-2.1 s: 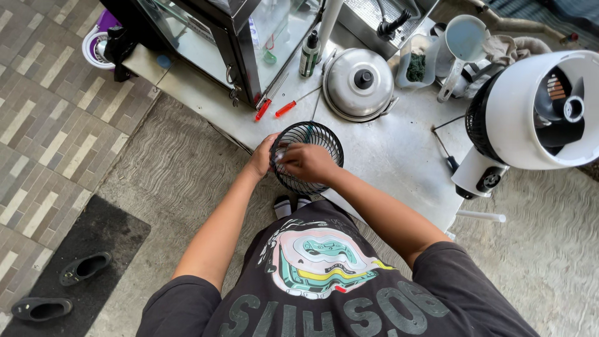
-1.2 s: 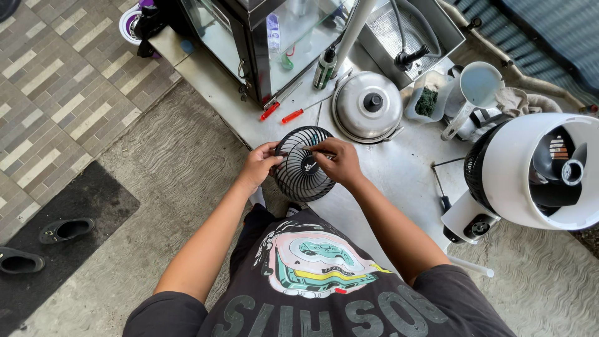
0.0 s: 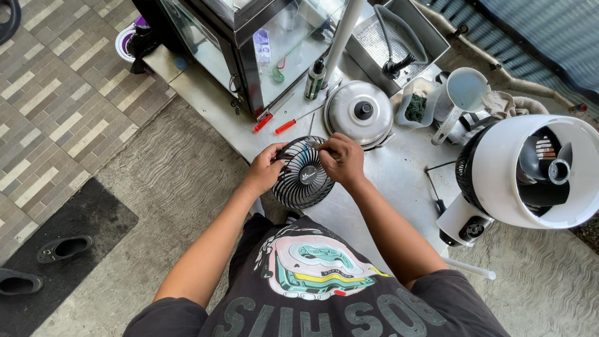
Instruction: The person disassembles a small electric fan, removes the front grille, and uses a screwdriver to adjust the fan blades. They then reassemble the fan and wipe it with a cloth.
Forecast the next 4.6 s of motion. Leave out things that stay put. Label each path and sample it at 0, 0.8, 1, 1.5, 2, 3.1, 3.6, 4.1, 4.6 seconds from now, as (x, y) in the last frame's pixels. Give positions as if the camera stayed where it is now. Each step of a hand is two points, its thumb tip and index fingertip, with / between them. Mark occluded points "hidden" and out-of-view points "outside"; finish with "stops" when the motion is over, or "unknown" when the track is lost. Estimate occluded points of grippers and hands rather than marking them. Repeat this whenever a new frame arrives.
small wooden-handled brush: (323, 149) (328, 149) (315, 145) (325, 148) (325, 150) (332, 141) (337, 154) (341, 144) (328, 159)
right hand: (323, 149)/(321, 147) (329, 150)/(328, 148) (318, 154)/(314, 149) (328, 152)/(325, 149) (327, 156)/(324, 152) (333, 148)/(332, 142) (338, 156)/(338, 155) (344, 150)/(342, 148) (326, 161)/(322, 154)

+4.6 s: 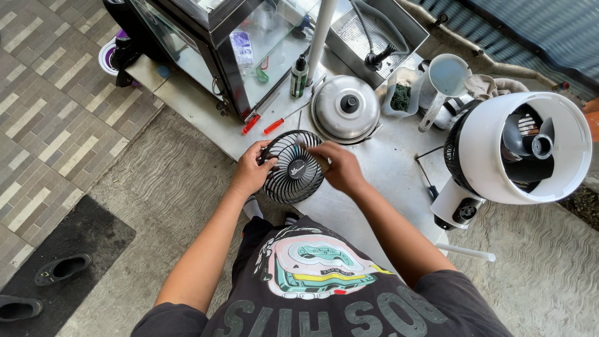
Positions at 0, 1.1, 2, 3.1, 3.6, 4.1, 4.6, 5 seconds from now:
round black fan grille: (294, 167) (280, 163) (198, 218) (207, 202) (191, 212) (198, 213) (255, 205) (277, 191)
small wooden-handled brush: (316, 155) hidden hidden (257, 198) (231, 198) (264, 199) (293, 185) (292, 177)
left hand: (277, 160)/(272, 143) (252, 163)/(246, 147) (183, 229)/(180, 221) (199, 211)/(197, 209) (182, 224)/(178, 220) (184, 232)/(180, 217) (238, 221)/(234, 196) (261, 205)/(258, 185)
right hand: (314, 158)/(309, 150) (312, 163)/(314, 150) (245, 204)/(245, 200) (264, 204)/(263, 201) (229, 206)/(233, 205) (258, 202)/(259, 198) (279, 188)/(272, 180) (282, 181)/(277, 174)

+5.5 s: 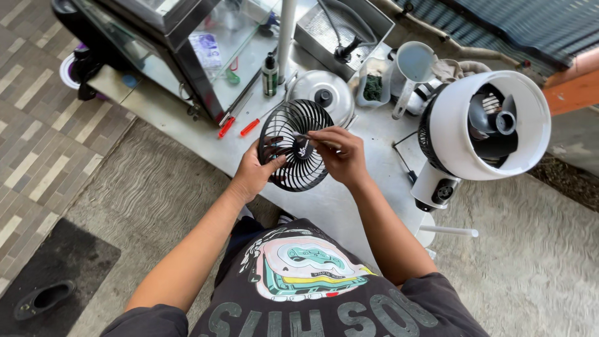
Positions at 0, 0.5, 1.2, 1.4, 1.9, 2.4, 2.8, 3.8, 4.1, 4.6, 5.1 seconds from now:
round black fan grille: (298, 146) (321, 144) (310, 124) (303, 120) (301, 123) (292, 124) (292, 129) (290, 134) (290, 132) (280, 130) (277, 131)
small wooden-handled brush: (319, 142) (318, 135) (311, 137) (315, 137) (319, 134) (305, 149) (304, 141) (302, 141) (305, 150) (298, 163) (315, 136)
left hand: (285, 156)/(281, 141) (307, 153)/(306, 140) (287, 130)/(290, 123) (282, 130)/(286, 122) (278, 133)/(281, 126) (279, 142)/(274, 126) (261, 129)/(263, 127) (267, 138)/(265, 127) (261, 133)/(261, 126) (253, 130)/(254, 123) (257, 135)/(256, 128)
right hand: (314, 142)/(310, 133) (321, 140)/(318, 129) (315, 141)/(312, 133) (315, 141)/(312, 135) (317, 135)/(313, 130) (303, 149)/(300, 147) (302, 143)/(299, 138) (305, 145)/(301, 139) (299, 150)/(297, 146) (299, 166)/(294, 162) (317, 138)/(313, 134)

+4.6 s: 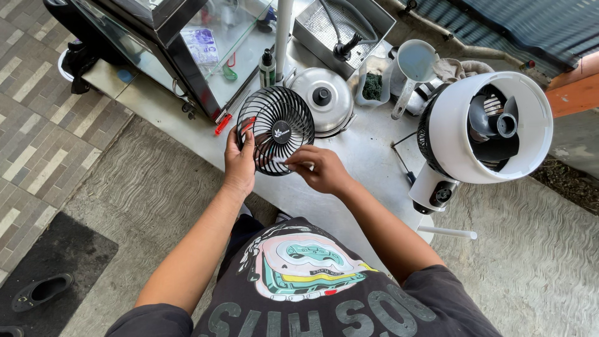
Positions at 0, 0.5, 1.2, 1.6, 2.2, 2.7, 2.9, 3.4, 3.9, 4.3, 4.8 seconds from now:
round black fan grille: (276, 131) (273, 133) (295, 147) (291, 150) (282, 162) (278, 168) (274, 163) (280, 164) (264, 149) (267, 151) (265, 146)
small wooden-handled brush: (294, 166) (312, 138) (334, 132) (334, 132) (320, 131) (298, 139) (317, 138) (315, 133) (323, 144) (325, 130) (334, 135)
left hand: (249, 130)/(251, 123) (253, 136)/(252, 129) (290, 187)/(284, 152) (263, 145)/(259, 130) (266, 147)/(263, 147) (277, 150)/(266, 147) (267, 146)/(256, 145) (272, 147)/(257, 147) (242, 133)/(235, 139) (248, 134)/(238, 140) (241, 130)/(233, 138)
right hand: (294, 168)/(290, 164) (314, 141)/(310, 136) (332, 139)/(334, 128) (331, 145)/(334, 129) (322, 132)/(314, 124) (303, 147)/(300, 140) (316, 143)/(313, 138) (315, 137)/(315, 131) (327, 141)/(324, 142) (322, 129)/(321, 127) (330, 133)/(330, 134)

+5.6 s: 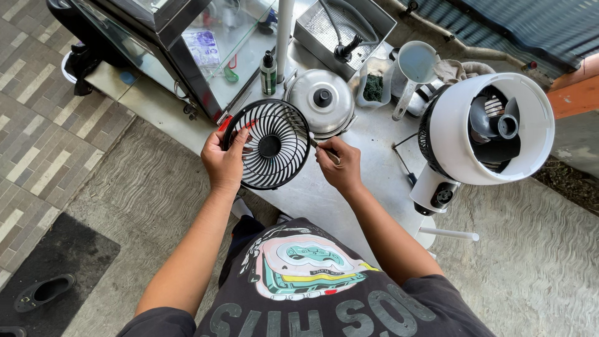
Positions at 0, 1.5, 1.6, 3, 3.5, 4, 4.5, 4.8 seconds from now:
round black fan grille: (268, 144) (272, 124) (269, 119) (267, 114) (267, 105) (267, 105) (270, 129) (271, 139)
small wooden-handled brush: (325, 151) (338, 134) (332, 143) (337, 137) (317, 154) (340, 143) (345, 135) (335, 132)
left hand: (244, 130)/(238, 139) (240, 125)/(239, 127) (236, 123)/(236, 125) (240, 127)/(234, 126) (249, 127)/(242, 120) (252, 132)/(246, 119) (252, 142)/(247, 129) (255, 149)/(251, 139)
right hand: (319, 147)/(320, 148) (332, 131)/(332, 130) (326, 137)/(326, 137) (332, 132)/(334, 133) (312, 150)/(312, 150) (339, 136)/(333, 132) (336, 125)/(328, 123) (327, 131)/(329, 123)

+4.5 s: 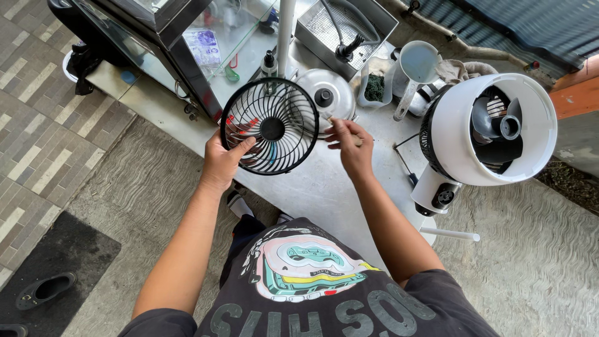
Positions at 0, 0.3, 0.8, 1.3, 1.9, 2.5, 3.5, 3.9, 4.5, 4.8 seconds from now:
round black fan grille: (271, 126) (272, 137) (266, 124) (260, 113) (270, 106) (262, 115) (292, 134) (293, 135) (297, 143) (296, 141)
small wooden-handled brush: (346, 133) (336, 130) (327, 143) (337, 142) (301, 162) (331, 136) (312, 141) (317, 139) (314, 150) (312, 156)
left hand: (253, 140)/(248, 126) (255, 146)/(251, 136) (249, 137)/(245, 129) (250, 134)/(241, 121) (262, 133)/(259, 125) (249, 138)/(251, 130) (276, 152)/(273, 143) (276, 153)/(273, 143) (281, 157)/(278, 147) (280, 157)/(276, 149)
right hand: (338, 122)/(330, 121) (328, 129)/(330, 121) (320, 143)/(319, 138) (331, 137)/(328, 137) (293, 160)/(290, 160) (326, 137)/(324, 130) (311, 146)/(307, 136) (315, 142)/(312, 134) (307, 154)/(303, 147) (307, 161)/(304, 154)

